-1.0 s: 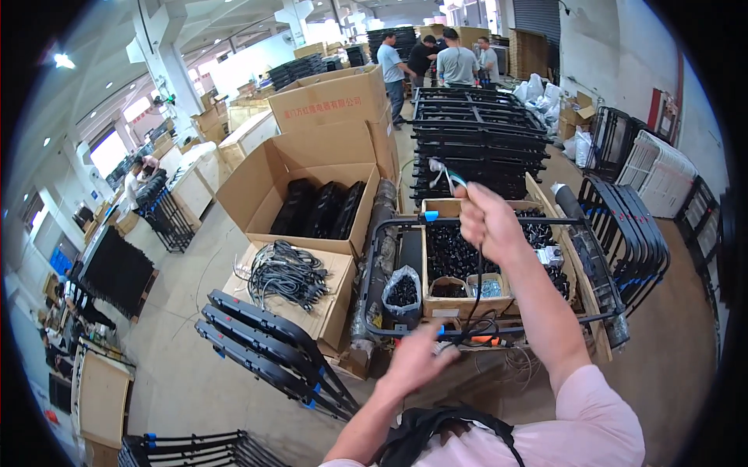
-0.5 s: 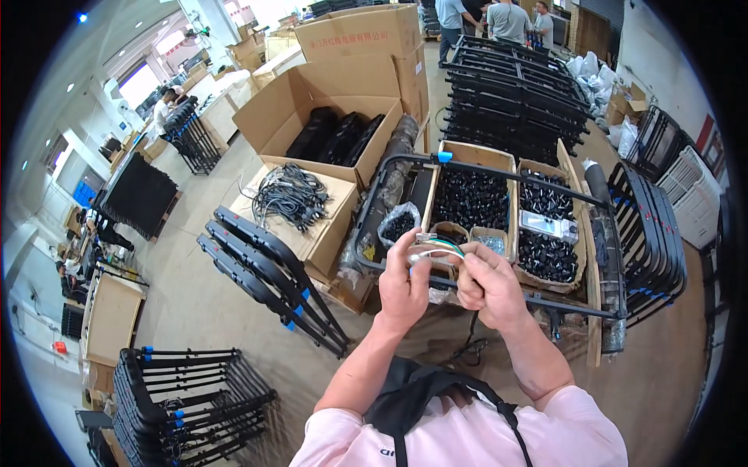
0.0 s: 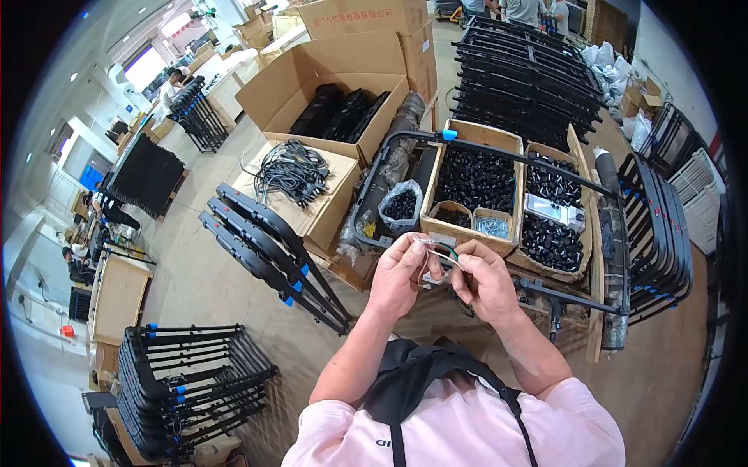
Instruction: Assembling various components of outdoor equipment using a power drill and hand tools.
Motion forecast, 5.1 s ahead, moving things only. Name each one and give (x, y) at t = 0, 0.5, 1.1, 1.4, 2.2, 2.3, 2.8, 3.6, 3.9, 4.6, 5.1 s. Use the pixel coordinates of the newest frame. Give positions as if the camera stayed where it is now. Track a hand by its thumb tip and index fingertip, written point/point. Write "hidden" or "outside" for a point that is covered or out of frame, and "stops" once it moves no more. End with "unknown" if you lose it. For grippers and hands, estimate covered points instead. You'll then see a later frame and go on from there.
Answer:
black power cord with colored wire ends: (446, 253) (445, 269) (420, 300) (402, 293) (378, 277) (381, 276) (386, 272) (377, 266) (383, 267) (388, 222) (379, 220)
left hand: (420, 243)/(434, 243) (418, 262)/(433, 262) (411, 279)/(419, 278) (391, 274)/(400, 278) (380, 258)/(385, 265) (381, 258)/(385, 265) (381, 258)/(387, 266) (373, 285)/(376, 296) (371, 287)/(376, 294) (375, 264)/(380, 266) (375, 262)/(380, 266)
right hand: (464, 256)/(454, 258) (457, 260)/(449, 264) (428, 294)/(426, 301) (411, 295)/(410, 306) (381, 278)/(381, 290) (383, 279)/(384, 291) (390, 274)/(386, 286) (390, 232)/(402, 240) (382, 240)/(388, 249) (387, 209)/(391, 218) (373, 209)/(378, 218)

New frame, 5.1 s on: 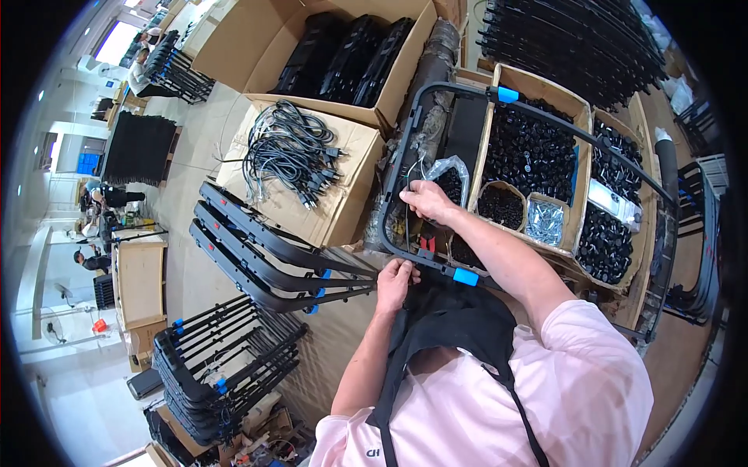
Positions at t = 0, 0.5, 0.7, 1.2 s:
black power cord with colored wire ends: (410, 208) (434, 191) (445, 195) (451, 190)
left hand: (407, 262)/(413, 264) (410, 259)/(416, 262) (419, 254)/(425, 257) (414, 250)/(421, 249)
right hand: (401, 194)/(407, 204) (449, 185)/(450, 176) (451, 181)/(454, 173) (458, 153)/(460, 150)

